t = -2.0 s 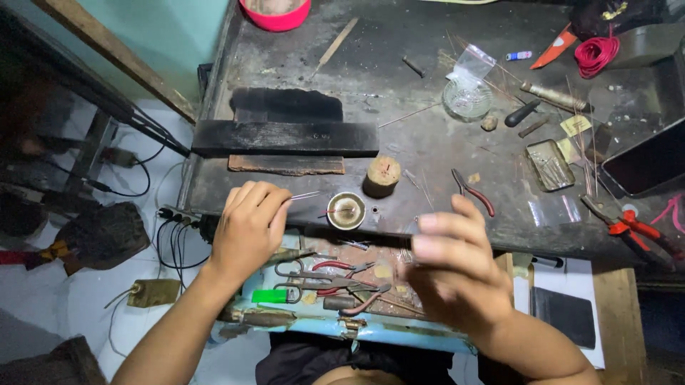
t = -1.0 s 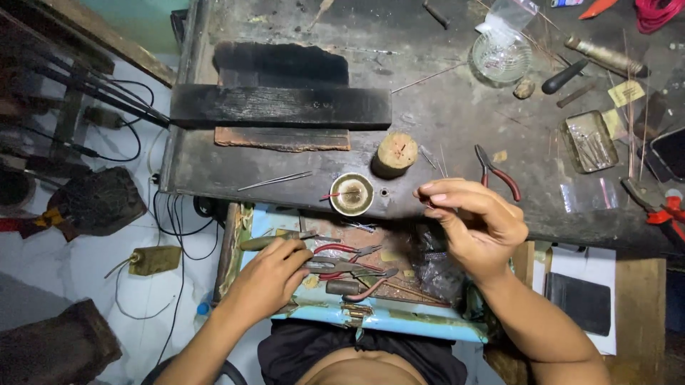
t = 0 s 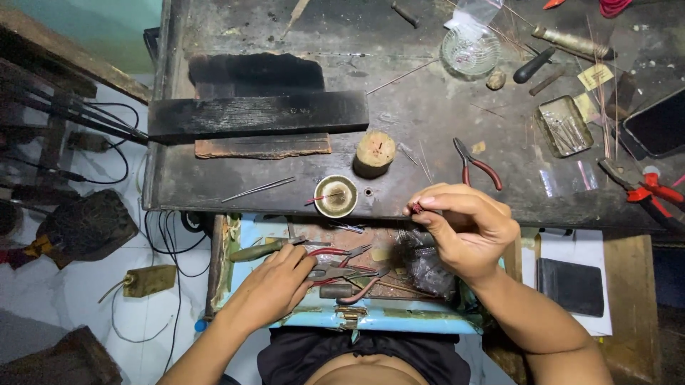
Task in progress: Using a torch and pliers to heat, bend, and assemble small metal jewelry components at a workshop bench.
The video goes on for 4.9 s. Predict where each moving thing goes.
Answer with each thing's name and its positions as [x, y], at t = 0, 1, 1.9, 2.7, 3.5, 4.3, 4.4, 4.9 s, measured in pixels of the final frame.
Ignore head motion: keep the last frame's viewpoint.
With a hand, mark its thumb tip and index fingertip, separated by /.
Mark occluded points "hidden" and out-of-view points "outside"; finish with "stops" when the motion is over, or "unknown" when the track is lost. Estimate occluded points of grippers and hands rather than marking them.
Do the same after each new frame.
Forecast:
small reddish jewelry piece: [415, 207] [416, 214] [416, 207] [430, 188] [425, 190] [421, 194] [423, 197] [423, 209]
left hand: [307, 284]/[312, 264] [302, 284]/[307, 261] [304, 278]/[305, 260] [330, 280]/[333, 269] [392, 291]/[393, 286] [374, 268]/[368, 263] [370, 266]/[369, 261] [387, 281]/[391, 279]
right hand: [414, 212]/[425, 204] [412, 222]/[429, 214] [412, 213]/[433, 202] [429, 191]/[436, 180] [425, 194]/[439, 187] [421, 199]/[434, 191] [424, 202]/[437, 193] [421, 213]/[428, 208]

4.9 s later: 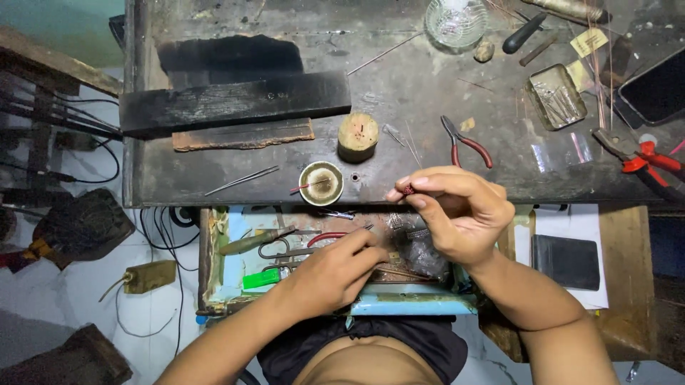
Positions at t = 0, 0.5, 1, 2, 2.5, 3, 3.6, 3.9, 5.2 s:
small reddish jewelry piece: [407, 189] [401, 190] [402, 199] [392, 213] [405, 189] [417, 167] [415, 169] [415, 166] [408, 183]
dark metal shears: [289, 253] [289, 253] [289, 253] [289, 253] [289, 253] [289, 253] [304, 255] [302, 255] [355, 245]
green lighter: [264, 278] [264, 278] [264, 278] [264, 278] [264, 278] [264, 278] [264, 278] [264, 278] [317, 273]
left hand: [377, 265]/[381, 263] [314, 273]/[326, 257] [360, 247]/[369, 230] [375, 246]/[389, 200] [373, 242]/[384, 199] [311, 284]/[325, 270] [271, 266]/[277, 254] [262, 270]/[271, 260] [353, 270]/[357, 249]
right hand: [404, 194]/[412, 188] [406, 199]/[411, 184] [402, 208]/[414, 197] [403, 216]/[405, 210] [400, 211]/[402, 205] [416, 170]/[420, 159] [418, 177]/[425, 163] [417, 176]/[423, 162] [414, 192]/[422, 184]

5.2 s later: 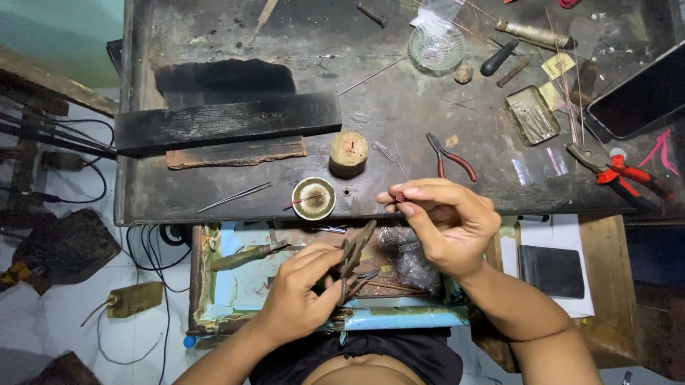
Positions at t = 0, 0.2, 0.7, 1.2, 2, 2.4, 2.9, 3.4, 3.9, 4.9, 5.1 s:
small reddish jewelry piece: [398, 197] [401, 200] [394, 206] [391, 209] [393, 207] [396, 207] [395, 215] [393, 218] hidden hidden hidden
dark metal shears: [349, 257] [355, 244] [353, 245] [345, 247] [343, 248] [347, 248] [347, 249] [344, 252] [334, 273] [282, 274] [280, 274]
green lighter: [311, 285] [319, 285] hidden hidden [311, 284] [317, 282] [316, 283] hidden hidden [321, 272] [321, 272]
left hand: [346, 282]/[350, 262] [347, 281]/[348, 266] [343, 280]/[346, 268] [330, 276]/[333, 273] [327, 284]/[333, 266] [330, 282]/[338, 262] [328, 279]/[337, 259] [324, 278]/[336, 250] [323, 299]/[327, 286] [262, 298]/[263, 273] [260, 297]/[263, 271]
right hand: [404, 206]/[411, 198] [404, 208]/[410, 201] [400, 216]/[404, 207] [395, 217]/[401, 212] [399, 214]/[401, 207] [401, 213]/[405, 204] [405, 221]/[404, 215] [402, 221]/[405, 222] [390, 228]/[395, 226] [460, 34]/[457, 24] [477, 31]/[472, 20]

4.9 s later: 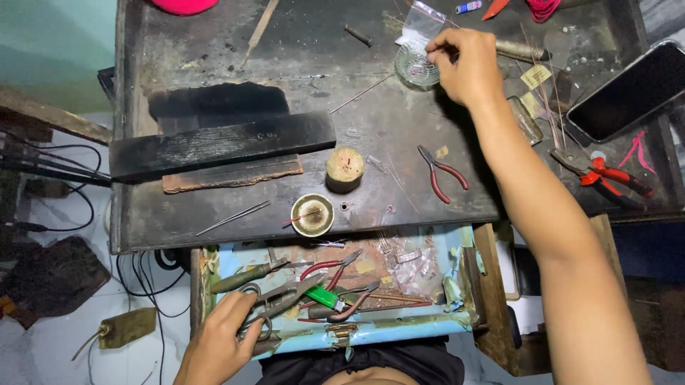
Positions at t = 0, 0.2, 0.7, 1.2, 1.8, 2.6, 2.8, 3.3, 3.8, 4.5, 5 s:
pliers with worn brownish handles: [352, 303] [352, 303] [352, 303] [352, 303] [352, 303] [352, 303] [352, 303] [363, 299] [351, 242] [355, 243] [356, 256]
thin copper wire: [393, 171] [393, 171] [393, 171] [393, 171] [393, 176] [401, 193] [403, 198] [410, 213] [392, 216] [388, 234] [392, 254]
left hand: [258, 325]/[258, 298] [257, 325]/[258, 297] [258, 318]/[256, 291] [256, 312]/[251, 290] [257, 311]/[248, 291] [263, 312]/[259, 293] [292, 302]/[293, 287] [360, 312]/[357, 296] [362, 255]/[366, 229] [363, 247]/[364, 223] [364, 252]/[367, 239]
right hand: [438, 55]/[435, 46] [454, 52]/[448, 43] [416, 136]/[424, 131] [409, 196]/[408, 187] [405, 179]/[406, 171] [418, 189]/[412, 184] [408, 204]/[408, 201] [393, 215]/[394, 210] [393, 226]/[401, 225] [382, 233]/[388, 231] [369, 246]/[375, 244]

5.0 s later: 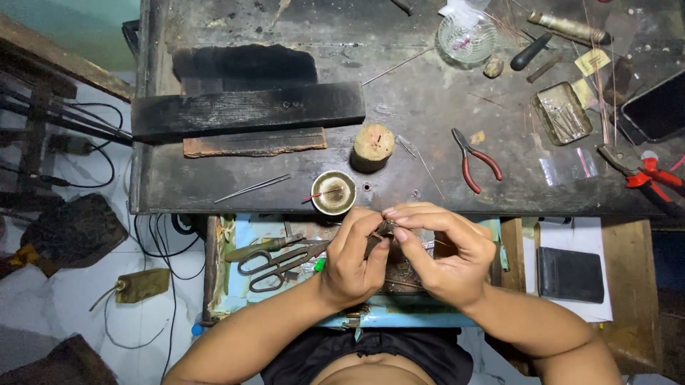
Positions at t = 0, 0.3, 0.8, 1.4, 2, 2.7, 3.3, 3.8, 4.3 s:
pliers with worn brownish handles: [378, 235] [378, 236] [377, 243] [376, 252] [378, 258] [373, 261] [373, 274] [368, 293] [364, 290]
thin copper wire: [420, 236] [417, 238] [411, 248] [384, 249] [382, 255] [379, 260] [381, 278] [379, 301] [377, 300]
left hand: [387, 232]/[391, 219] [386, 234]/[392, 220] [388, 237]/[390, 229] [383, 241]/[387, 237] [387, 254]/[388, 237] [387, 258]/[384, 248] [390, 268]/[376, 268] [373, 294]/[364, 288] [372, 293]/[360, 288]
right hand: [394, 226]/[400, 224] [393, 229]/[398, 230] [390, 238]/[395, 240] [386, 250]/[391, 253] [390, 265]/[395, 258] [387, 271]/[391, 262] [385, 282]/[392, 276] [386, 307]/[390, 300] [380, 305]/[386, 302]

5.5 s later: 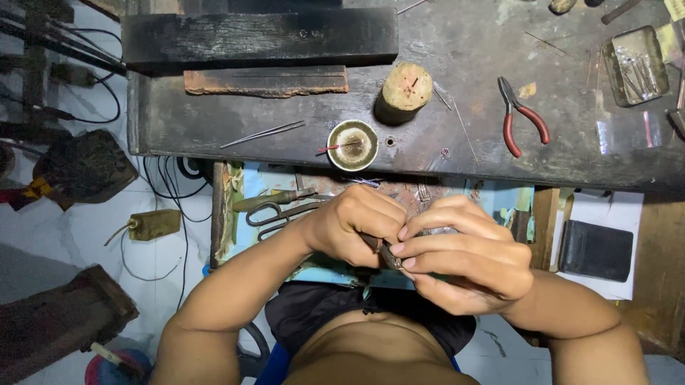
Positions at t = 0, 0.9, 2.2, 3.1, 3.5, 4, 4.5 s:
pliers with worn brownish handles: [382, 251] [391, 218] [399, 223] [413, 209] [425, 226] [443, 254] [443, 254]
thin copper wire: [398, 262] [424, 215] [417, 220] [433, 195] [479, 173] [449, 167] [431, 162]
left hand: [389, 257]/[381, 250] [409, 234]/[421, 217] [416, 230]/[415, 227] [424, 222]/[429, 219] [433, 262]/[441, 251] [442, 186]/[459, 176] [415, 152]/[421, 155]
right hand: [407, 271]/[409, 267] [428, 228]/[434, 222] [423, 230]/[429, 223] [441, 208]/[449, 200] [463, 170]/[482, 175] [453, 167]/[450, 169] [461, 158]/[471, 131]

